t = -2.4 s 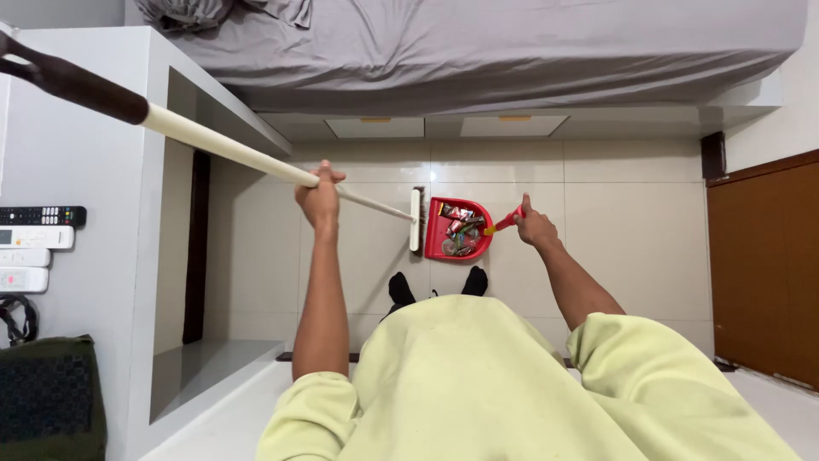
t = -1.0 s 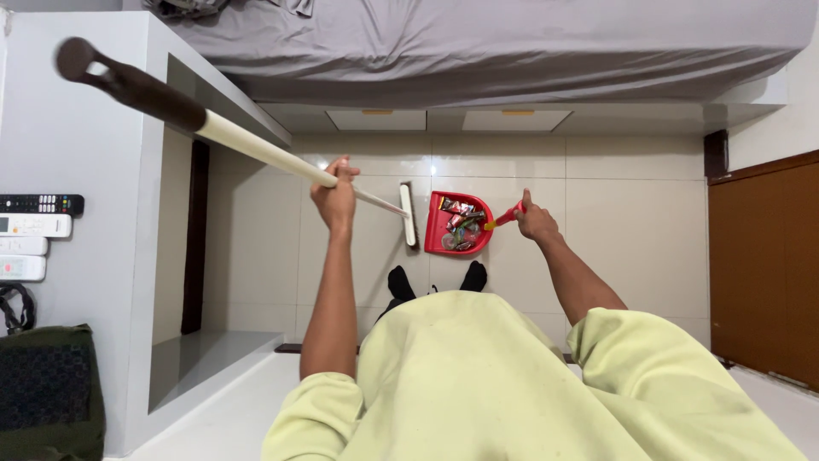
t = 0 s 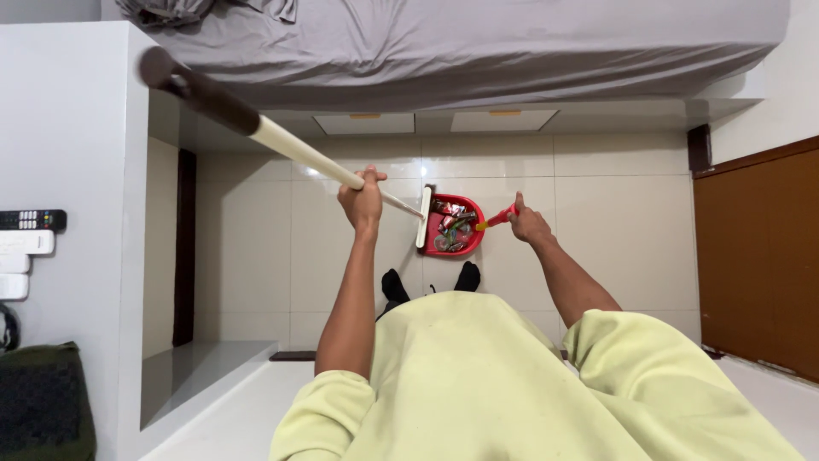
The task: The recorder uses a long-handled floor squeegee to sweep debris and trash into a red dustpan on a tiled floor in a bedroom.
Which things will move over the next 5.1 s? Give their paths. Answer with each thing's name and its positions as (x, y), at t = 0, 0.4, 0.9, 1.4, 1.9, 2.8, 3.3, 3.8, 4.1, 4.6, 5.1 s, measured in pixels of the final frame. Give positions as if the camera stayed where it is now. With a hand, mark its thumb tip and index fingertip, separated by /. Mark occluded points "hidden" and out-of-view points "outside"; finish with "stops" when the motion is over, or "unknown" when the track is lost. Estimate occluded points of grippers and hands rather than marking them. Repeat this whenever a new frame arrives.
long-handled white floor squeegee with brown grip: (343, 175) (284, 181) (321, 178) (276, 182) (272, 181) (258, 184) (302, 185) (306, 183) (275, 181) (269, 182) (320, 183)
left hand: (370, 169)/(384, 179) (317, 168)/(331, 178) (352, 173)/(364, 182) (316, 170)/(331, 179) (302, 175)/(314, 186) (294, 174)/(309, 185) (329, 180)/(338, 187) (341, 173)/(356, 181) (308, 168)/(324, 177) (295, 171)/(308, 180) (346, 175)/(355, 181)

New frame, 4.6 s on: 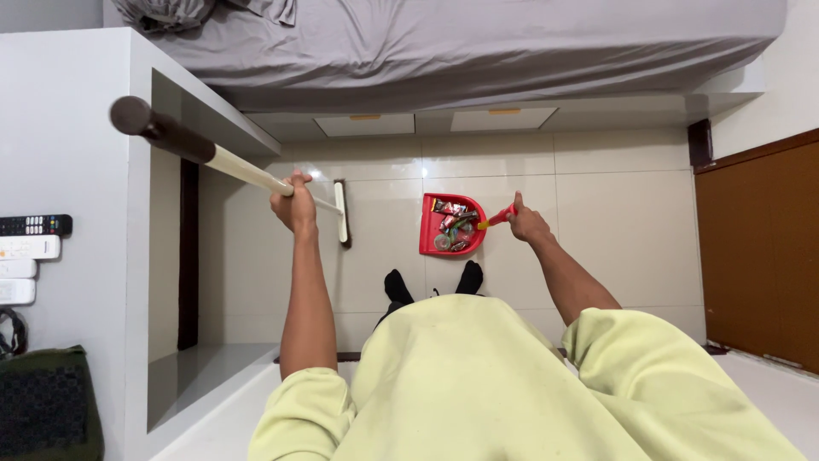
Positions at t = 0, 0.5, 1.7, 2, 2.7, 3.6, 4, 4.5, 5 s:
long-handled white floor squeegee with brown grip: (271, 183) (322, 184) (265, 196) (285, 193) (267, 220) (260, 205) (258, 214) (268, 213) (257, 197)
red dustpan with trash: (453, 225) (453, 225) (452, 225) (455, 225) (456, 225) (441, 228) (436, 228) (438, 230) (411, 236)
left hand: (297, 172)/(310, 181) (348, 175)/(357, 181) (303, 185)/(305, 188) (324, 180)/(333, 185) (290, 201)/(304, 209) (285, 197)/(296, 209) (285, 202)/(297, 217) (293, 203)/(304, 218) (282, 193)/(294, 206)
right hand: (508, 213)/(519, 189) (507, 212)/(519, 188) (505, 211)/(515, 187) (506, 211)/(515, 187) (507, 213)/(514, 189) (487, 225)/(500, 199) (479, 228)/(488, 206) (486, 225)/(493, 211) (449, 236)/(458, 221)

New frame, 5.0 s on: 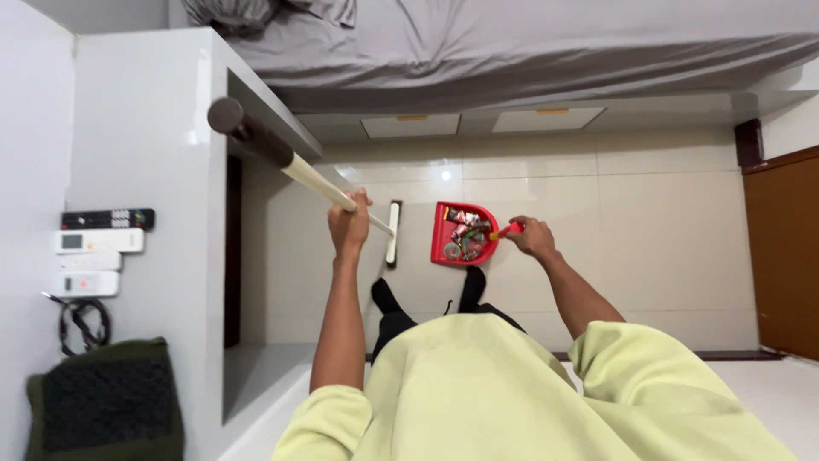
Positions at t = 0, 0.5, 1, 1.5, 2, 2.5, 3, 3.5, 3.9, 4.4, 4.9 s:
long-handled white floor squeegee with brown grip: (335, 195) (281, 200) (306, 182) (355, 155) (375, 134) (415, 177) (423, 219) (425, 225) (425, 226) (430, 244) (413, 191)
red dustpan with trash: (465, 236) (436, 248) (428, 247) (432, 249) (427, 255) (423, 276) (403, 335) (416, 332) (423, 329) stops
left hand: (360, 190)/(368, 203) (306, 195)/(318, 212) (329, 182)/(337, 198) (372, 169)/(373, 186) (388, 156)/(382, 172) (415, 197)/(407, 205) (428, 242)/(422, 249) (430, 248)/(420, 256) (428, 249)/(419, 257) (432, 264)/(425, 267) (428, 217)/(417, 225)
right hand: (504, 235)/(511, 220) (465, 250)/(476, 238) (470, 258)/(483, 247) (473, 263)/(487, 254) (457, 292)/(476, 291) (426, 336)/(445, 340) (426, 389)/(442, 397) (432, 398)/(443, 405) (431, 387)/(457, 401) (425, 375)/(462, 393) (421, 375)/(460, 393)

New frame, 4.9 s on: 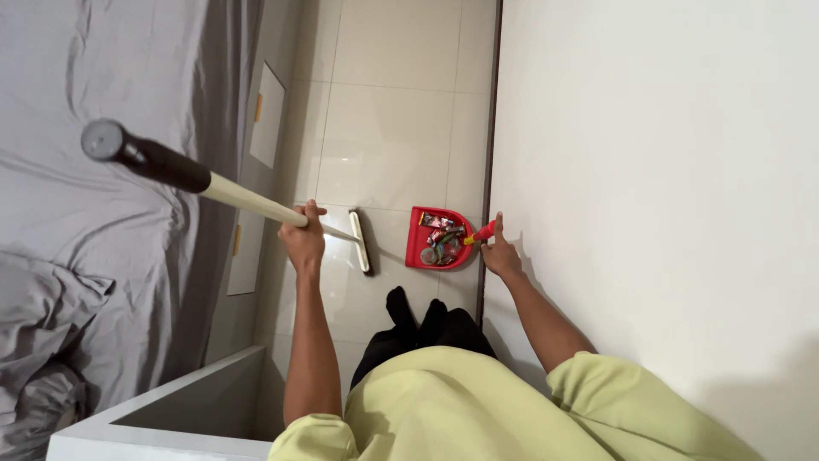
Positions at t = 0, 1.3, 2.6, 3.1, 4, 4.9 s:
long-handled white floor squeegee with brown grip: (282, 214) (299, 224) (313, 224) (308, 227) (322, 224) (407, 220)
red dustpan with trash: (440, 239) (438, 235) (436, 242) (434, 246) (431, 249) (376, 322)
left hand: (311, 202)/(320, 217) (333, 205)/(344, 222) (346, 211)/(359, 220) (328, 214)/(341, 219) (352, 214)/(361, 233) (412, 224)/(409, 227)
right hand: (482, 246)/(502, 210) (483, 245)/(501, 207) (482, 244)/(499, 205) (482, 244)/(499, 205) (474, 242)/(496, 205) (379, 255)/(371, 214)

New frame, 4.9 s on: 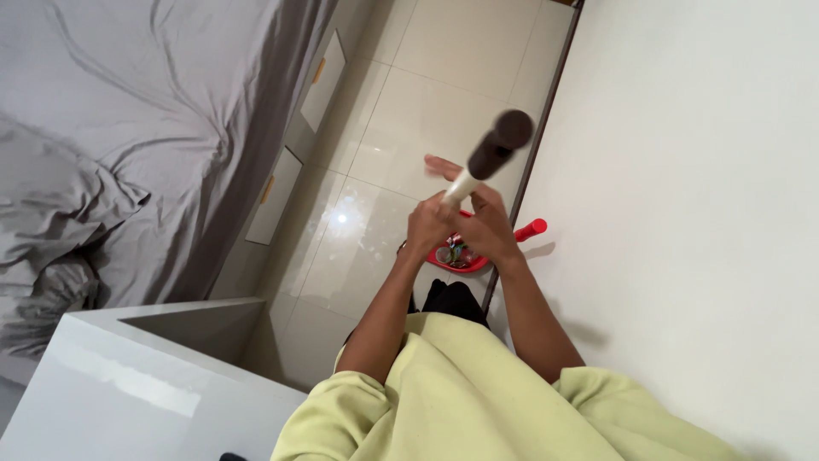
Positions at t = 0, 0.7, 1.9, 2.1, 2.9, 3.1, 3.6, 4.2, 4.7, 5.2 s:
long-handled white floor squeegee with brown grip: (458, 192) (401, 222) (435, 165) (433, 147) (422, 125) (414, 119) (338, 100) (322, 93) (311, 100) (306, 140)
red dustpan with trash: (458, 251) (458, 251) (458, 251) (458, 251) (460, 208) (441, 210) (406, 204) (353, 195) (346, 194) (330, 203)
left hand: (456, 203)/(451, 206) (401, 212)/(393, 216) (436, 182)/(440, 181) (435, 166)/(439, 167) (429, 141)/(432, 141) (417, 138)/(416, 137) (360, 124)/(362, 111) (338, 107)/(339, 103) (332, 113)/(335, 111) (323, 140)/(326, 138)
right hand: (432, 210)/(434, 171) (434, 222)/(429, 225) (489, 186)/(500, 152) (517, 172)/(527, 154) (512, 235)/(522, 228) (504, 232)/(512, 229) (462, 232)/(476, 238) (392, 226)/(416, 234) (356, 228)/(369, 237) (327, 240)/(350, 246)

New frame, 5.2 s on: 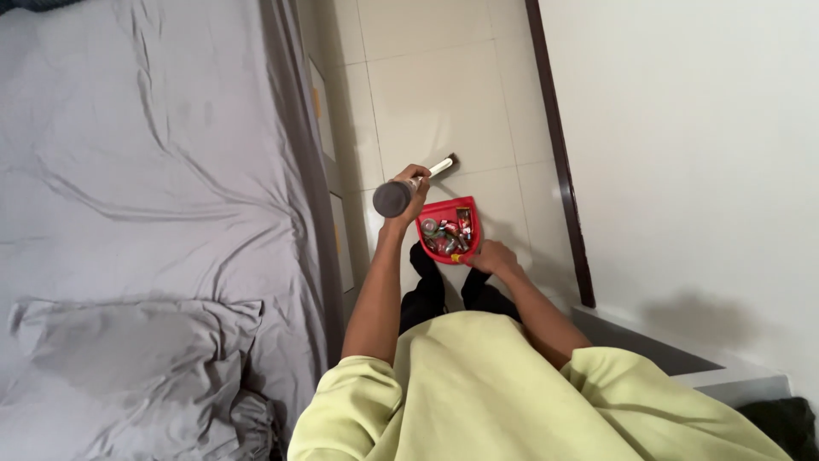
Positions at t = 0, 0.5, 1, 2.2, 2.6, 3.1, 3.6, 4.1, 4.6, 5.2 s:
long-handled white floor squeegee with brown grip: (409, 187) (432, 181) (490, 176) (462, 193) (497, 197) (479, 190) (479, 185) (495, 192) (495, 191) (476, 180)
red dustpan with trash: (448, 230) (464, 250) stops
left hand: (427, 178)/(426, 175) (439, 183)/(437, 171) (487, 174)/(483, 159) (459, 196)/(454, 184) (488, 190)/(483, 184) (481, 177)/(467, 163) (479, 180)/(477, 170) (482, 189)/(477, 175) (488, 184)/(484, 176) (475, 174)/(471, 169)
right hand: (459, 263)/(475, 257) (431, 207)/(436, 167) (481, 195)/(492, 185) (457, 233)/(444, 197) (485, 214)/(470, 182) (480, 229)/(480, 224) (475, 190)/(458, 186) (483, 196)/(462, 204) (484, 193)/(469, 200) (467, 199)/(449, 190)

